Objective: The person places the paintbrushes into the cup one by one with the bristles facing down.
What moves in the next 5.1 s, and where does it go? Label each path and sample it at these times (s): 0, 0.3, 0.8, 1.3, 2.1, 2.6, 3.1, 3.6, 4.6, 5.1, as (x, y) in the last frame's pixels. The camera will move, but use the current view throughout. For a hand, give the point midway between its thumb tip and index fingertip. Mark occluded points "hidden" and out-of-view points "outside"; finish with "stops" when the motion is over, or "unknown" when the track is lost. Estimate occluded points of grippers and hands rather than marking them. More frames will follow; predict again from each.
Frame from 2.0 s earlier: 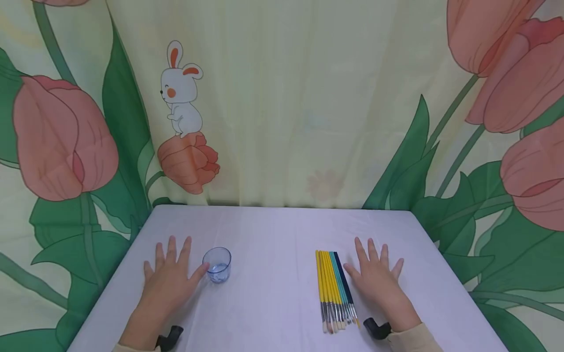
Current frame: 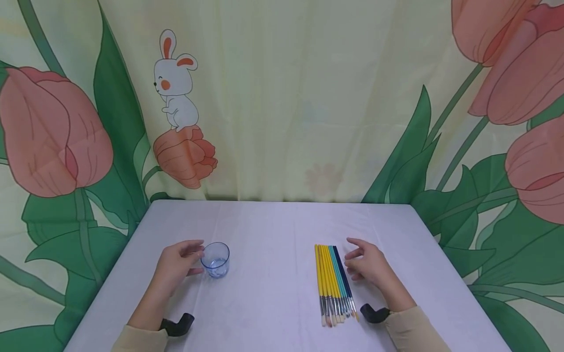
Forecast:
dark navy paintbrush: (345, 282) (345, 282) (345, 282) (346, 279) (345, 270) (330, 263) (305, 248) (279, 231) (231, 219) (217, 229)
right hand: (350, 252) (348, 259) (346, 264) (346, 264) (343, 255) (330, 239) (307, 226) (281, 214) (234, 203) (216, 213)

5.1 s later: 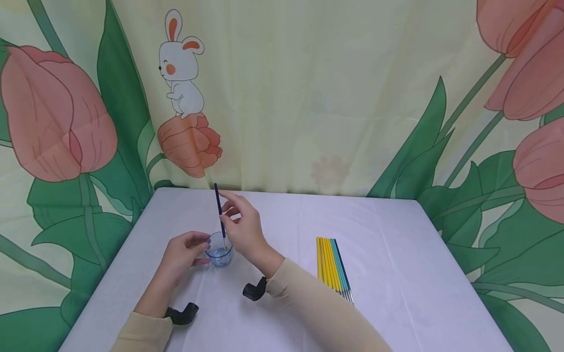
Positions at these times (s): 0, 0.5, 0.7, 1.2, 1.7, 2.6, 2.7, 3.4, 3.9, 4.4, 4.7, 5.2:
dark navy paintbrush: (221, 219) (215, 229) (215, 230) (207, 230) stops
right hand: (221, 203) (214, 216) (214, 218) (218, 220) (235, 216) (280, 222) (285, 223) (320, 233) (342, 235) (352, 242) (351, 250) (346, 255)

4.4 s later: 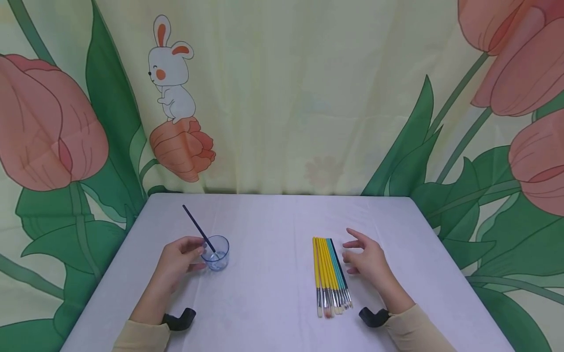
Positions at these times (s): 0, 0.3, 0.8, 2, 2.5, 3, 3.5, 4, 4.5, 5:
dark navy paintbrush: (341, 273) (341, 273) (341, 273) (344, 271) (344, 271) (345, 269) (334, 263) (312, 244) (287, 232) (264, 220)
right hand: (348, 241) (347, 248) (343, 254) (344, 258) (345, 258) (344, 257) (333, 247) (314, 229) (290, 218) (268, 209)

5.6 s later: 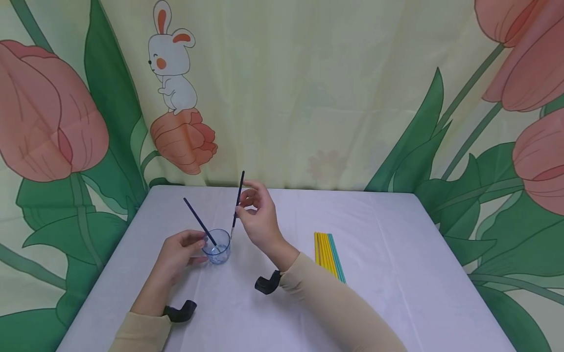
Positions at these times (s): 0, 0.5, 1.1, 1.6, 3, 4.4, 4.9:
dark navy paintbrush: (237, 206) (225, 217) (222, 226) (205, 228) stops
right hand: (240, 195) (226, 204) (221, 215) (229, 218) (279, 228) (344, 235) (348, 249)

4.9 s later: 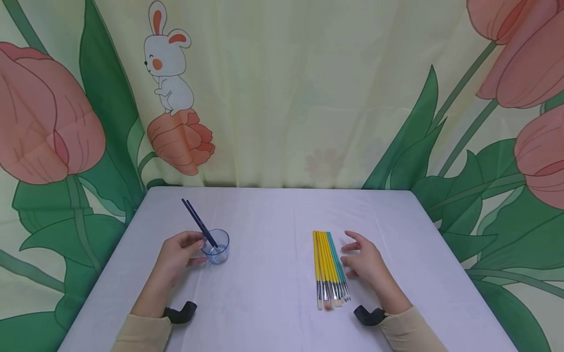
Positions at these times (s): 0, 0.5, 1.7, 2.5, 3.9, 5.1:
teal paintbrush: (339, 266) (339, 266) (342, 264) (327, 249) (266, 223) (227, 221)
right hand: (347, 246) (344, 253) (346, 253) (327, 241) (269, 214) (228, 212)

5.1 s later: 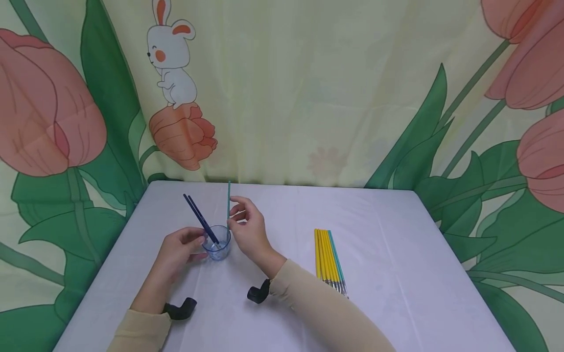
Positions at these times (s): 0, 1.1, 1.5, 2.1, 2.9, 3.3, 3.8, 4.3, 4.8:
teal paintbrush: (228, 217) (206, 224) stops
right hand: (230, 209) (240, 224) (255, 226) (279, 231) (314, 236) (333, 233) (344, 240) (344, 250) (342, 252)

